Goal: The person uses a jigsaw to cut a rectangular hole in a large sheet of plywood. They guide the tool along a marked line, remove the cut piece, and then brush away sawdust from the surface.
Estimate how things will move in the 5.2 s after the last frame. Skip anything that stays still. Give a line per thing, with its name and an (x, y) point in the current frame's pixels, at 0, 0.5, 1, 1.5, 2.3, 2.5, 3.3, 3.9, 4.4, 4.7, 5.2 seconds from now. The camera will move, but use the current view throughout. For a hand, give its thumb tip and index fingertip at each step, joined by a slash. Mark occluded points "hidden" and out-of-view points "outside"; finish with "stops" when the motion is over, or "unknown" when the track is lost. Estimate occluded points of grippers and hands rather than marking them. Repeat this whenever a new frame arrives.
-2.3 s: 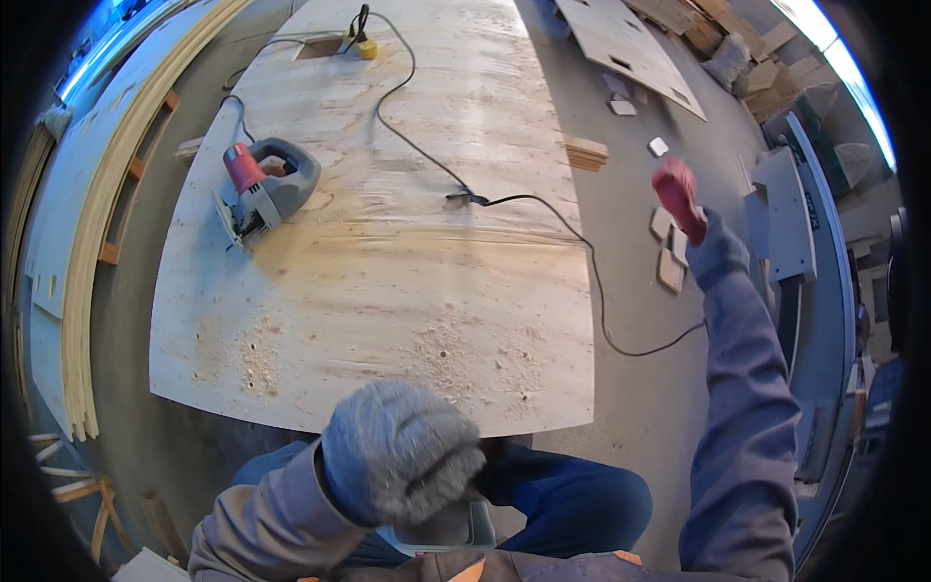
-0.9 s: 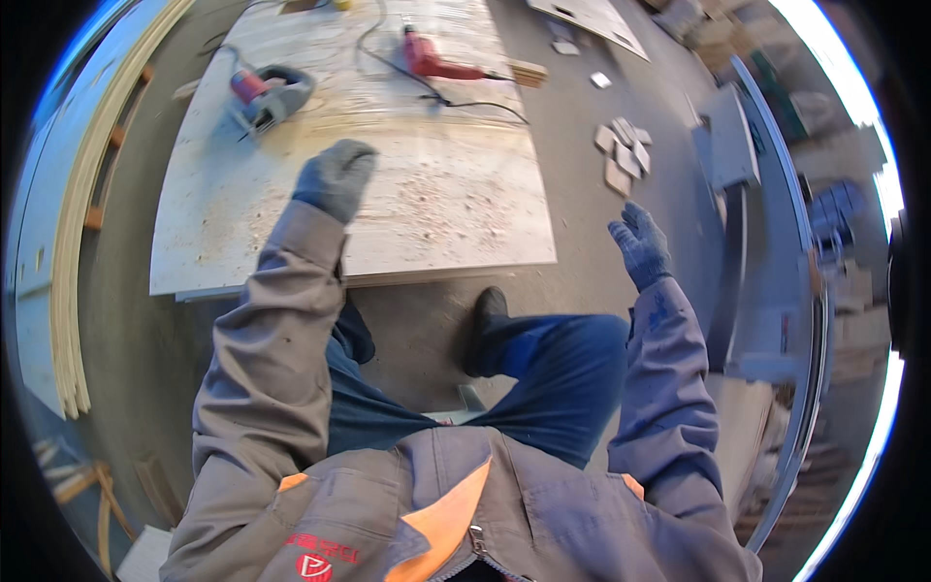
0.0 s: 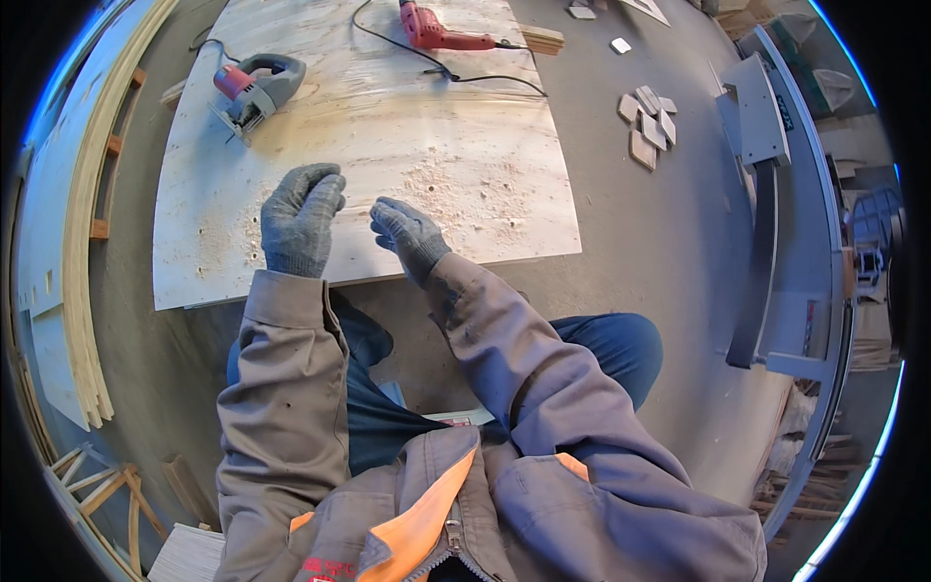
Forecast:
left hand: (331, 181)/(335, 170) (330, 191)/(336, 178) (354, 200)/(355, 187) (356, 201)/(357, 190) (369, 201)/(369, 192) (371, 203)/(371, 194) (378, 209)/(375, 202) (379, 208)/(376, 201) (384, 208)/(380, 201) (376, 211)/(371, 201) (405, 204)/(399, 200)
right hand: (376, 209)/(376, 203) (535, 144)/(536, 154) (396, 173)/(405, 164) (559, 170)/(578, 171) (568, 216)/(584, 218) (551, 208)/(563, 206) (572, 231)/(590, 222) (505, 211)/(513, 209) (401, 233)/(411, 197) (496, 199)/(514, 193) (615, 237)/(629, 214)

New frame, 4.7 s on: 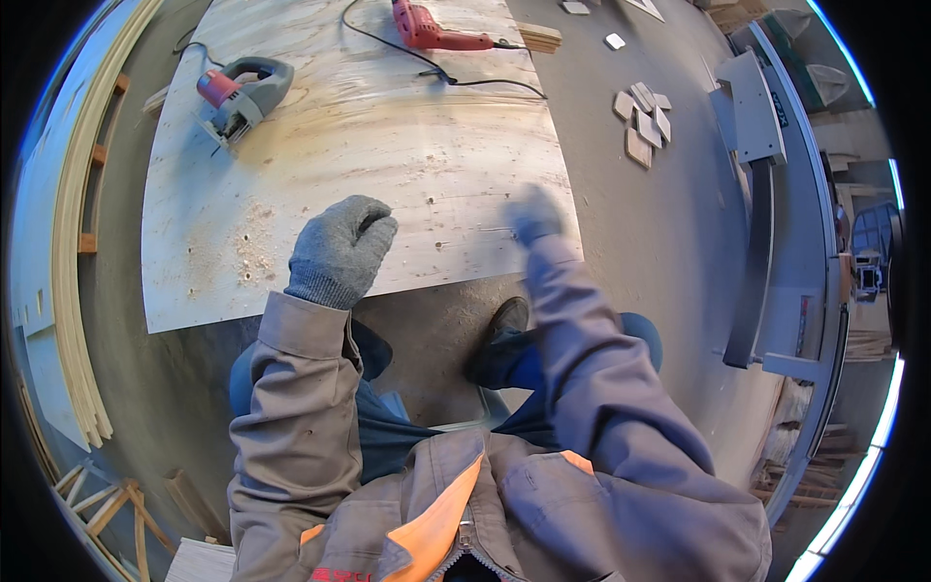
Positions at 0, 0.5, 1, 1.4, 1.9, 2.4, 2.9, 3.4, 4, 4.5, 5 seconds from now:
grey and red jigsaw: (243, 96) (243, 96) (243, 96) (243, 96) (243, 96) (252, 85) (316, 148) (424, 220) (413, 243) (390, 247) (405, 294)
left hand: (386, 227)/(380, 216) (416, 220)/(409, 214) (421, 219)/(406, 209) (396, 220)/(377, 204) (299, 123)/(283, 77) (274, 118)/(263, 85) (358, 189)/(339, 166) (463, 238)/(433, 216) (409, 203)/(413, 178) (359, 199)/(368, 184) (338, 298)/(332, 268)
right hand: (504, 204)/(522, 196) (623, 242)/(638, 218) (660, 265)/(673, 239) (644, 244)/(658, 224) (589, 234)/(597, 209) (597, 253)/(598, 223) (589, 260)/(593, 233) (585, 264)/(590, 241) (591, 265)/(593, 240) (591, 265)/(596, 240) (569, 350)/(571, 319)

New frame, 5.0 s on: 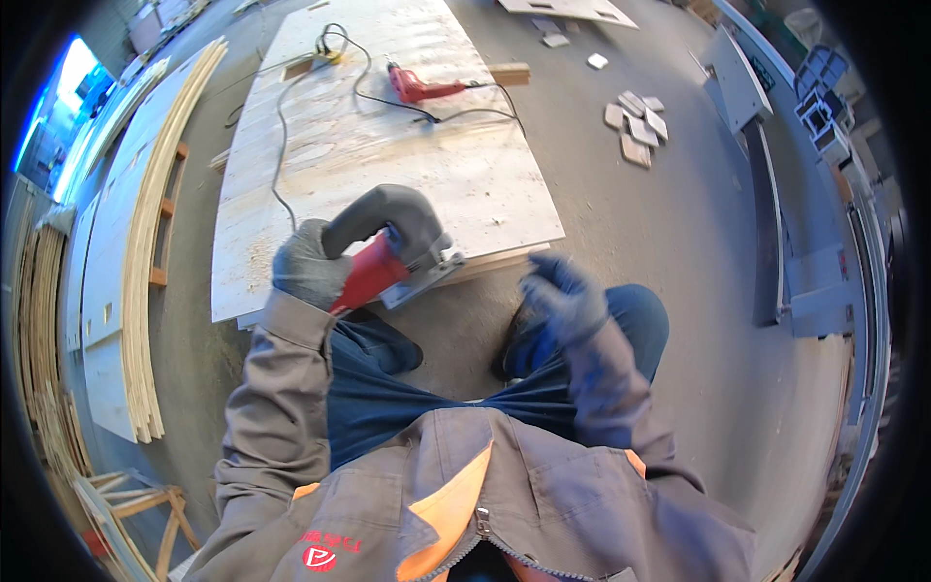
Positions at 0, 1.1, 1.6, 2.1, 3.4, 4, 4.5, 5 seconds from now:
grey and red jigsaw: (388, 250) (496, 289) (530, 285) (531, 258) (509, 226) (513, 227) (499, 230) (497, 230)
left hand: (343, 255)/(339, 234) (507, 334)/(501, 302) (539, 353)/(536, 312) (457, 332)/(446, 338) (488, 332)/(480, 330) (489, 338)/(478, 336) (494, 297)/(488, 275) (504, 263)/(485, 243)
right hand: (525, 286)/(525, 262) (483, 289)/(485, 285) (539, 295)/(545, 294) (568, 265)/(564, 250) (547, 238)/(545, 225) (545, 245)/(547, 231) (518, 252)/(533, 241) (510, 235)/(525, 229)

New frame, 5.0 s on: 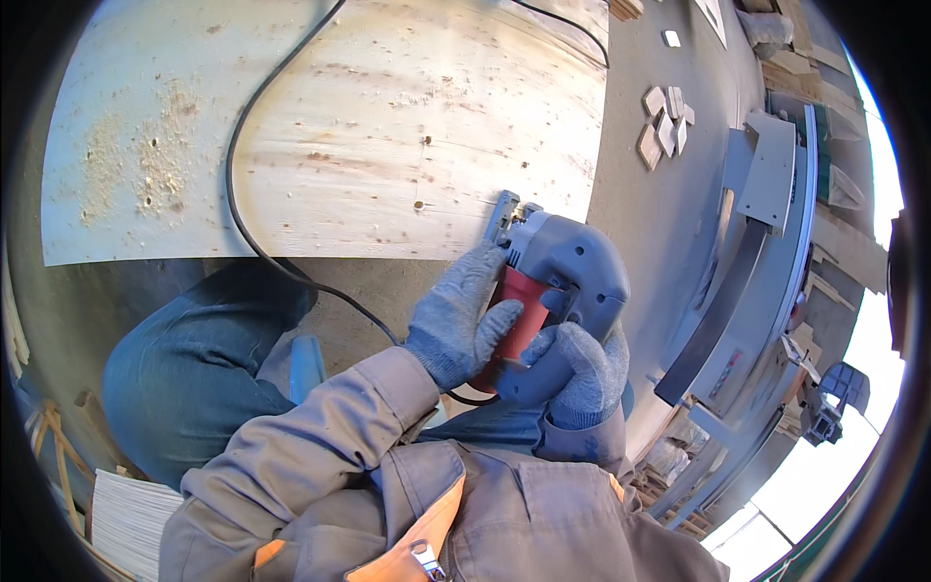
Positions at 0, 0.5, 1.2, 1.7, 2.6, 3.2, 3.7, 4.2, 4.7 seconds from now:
grey and red jigsaw: (545, 291) (550, 287) (553, 285) (551, 285) (553, 283) (554, 282) (554, 282) (556, 280) (558, 275)
left hand: (515, 313)/(491, 247) (525, 304)/(495, 239) (536, 313)/(503, 249) (545, 303)/(505, 228) (550, 304)/(502, 228) (548, 301)/(504, 225) (549, 300)/(511, 232) (555, 296)/(517, 235) (558, 293)/(517, 229)
right hand: (566, 325)/(572, 291) (569, 324)/(571, 290) (568, 335)/(573, 311) (566, 332)/(564, 311) (570, 321)/(563, 305) (566, 320)/(569, 297) (571, 316)/(574, 290) stops

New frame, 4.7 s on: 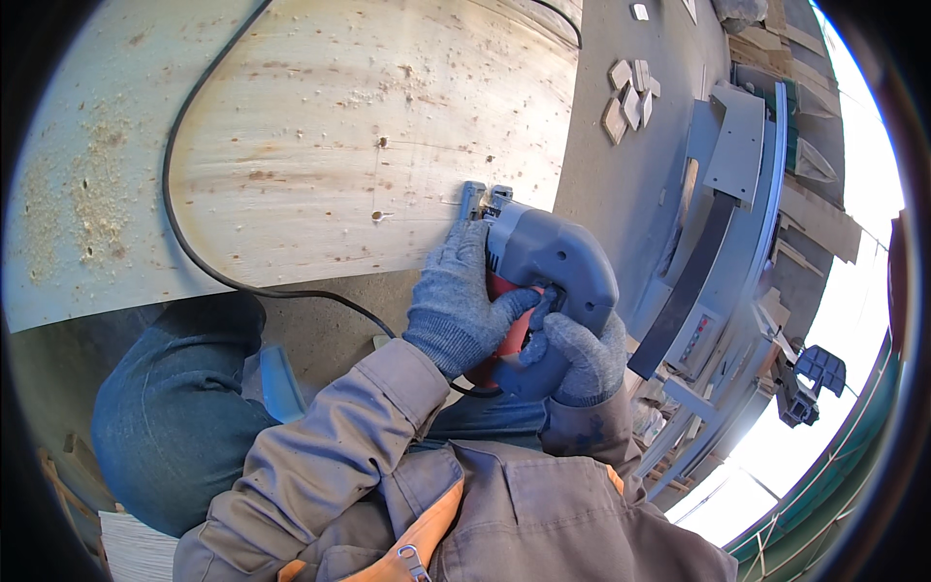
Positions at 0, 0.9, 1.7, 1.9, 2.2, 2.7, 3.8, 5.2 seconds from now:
grey and red jigsaw: (532, 279) (536, 272) (539, 269) (541, 268) (544, 268) (545, 262) (547, 253) (552, 244)
left hand: (533, 297)/(485, 229) (534, 290)/(483, 215) (540, 288)/(484, 213) (543, 288)/(487, 214) (545, 286)/(492, 219) (547, 281)/(492, 213) (549, 272)/(496, 204) (554, 265)/(493, 191)
right hand: (554, 326)/(549, 291) (554, 313)/(558, 281) (557, 312)/(560, 277) (559, 315)/(557, 277) (563, 310)/(560, 273) (565, 306)/(561, 269) (566, 298)/(566, 260) (572, 292)/(570, 246)

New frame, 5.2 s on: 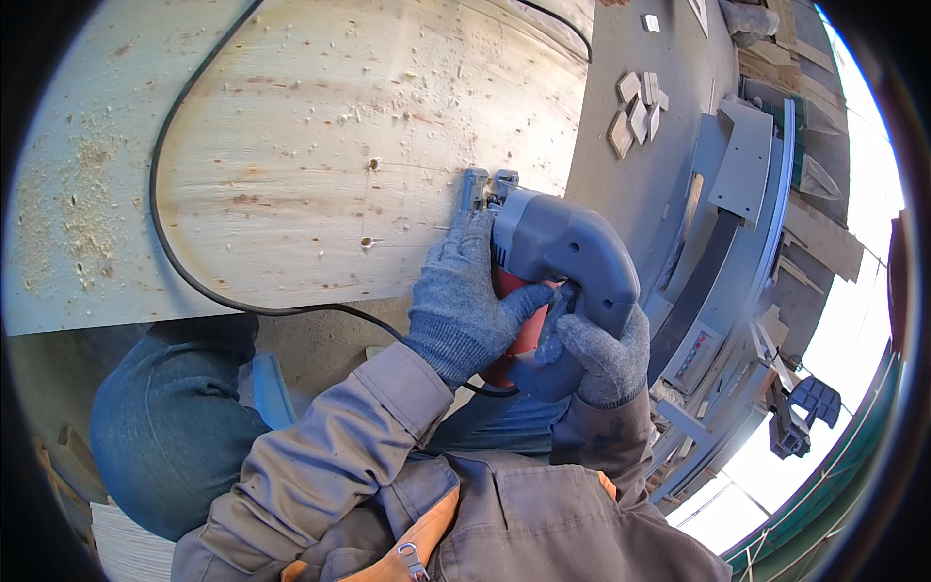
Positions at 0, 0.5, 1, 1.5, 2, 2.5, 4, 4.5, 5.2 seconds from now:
grey and red jigsaw: (548, 275) (549, 272) (550, 269) (552, 266) (549, 265) (545, 264) (546, 263) (551, 290) (601, 421)
left hand: (549, 296)/(490, 216) (552, 293)/(492, 215) (550, 290)/(490, 214) (551, 284)/(496, 212) (551, 283)/(493, 210) (547, 282)/(498, 212) (547, 267)/(504, 208) (550, 285)/(519, 229) (583, 420)/(578, 325)
right hand: (566, 328)/(566, 278) (568, 325)/(569, 273) (568, 320)/(570, 271) (569, 321)/(569, 271) (570, 310)/(567, 269) (565, 310)/(564, 275) (561, 296)/(570, 262) (562, 334)/(578, 296) (577, 489)/(626, 441)

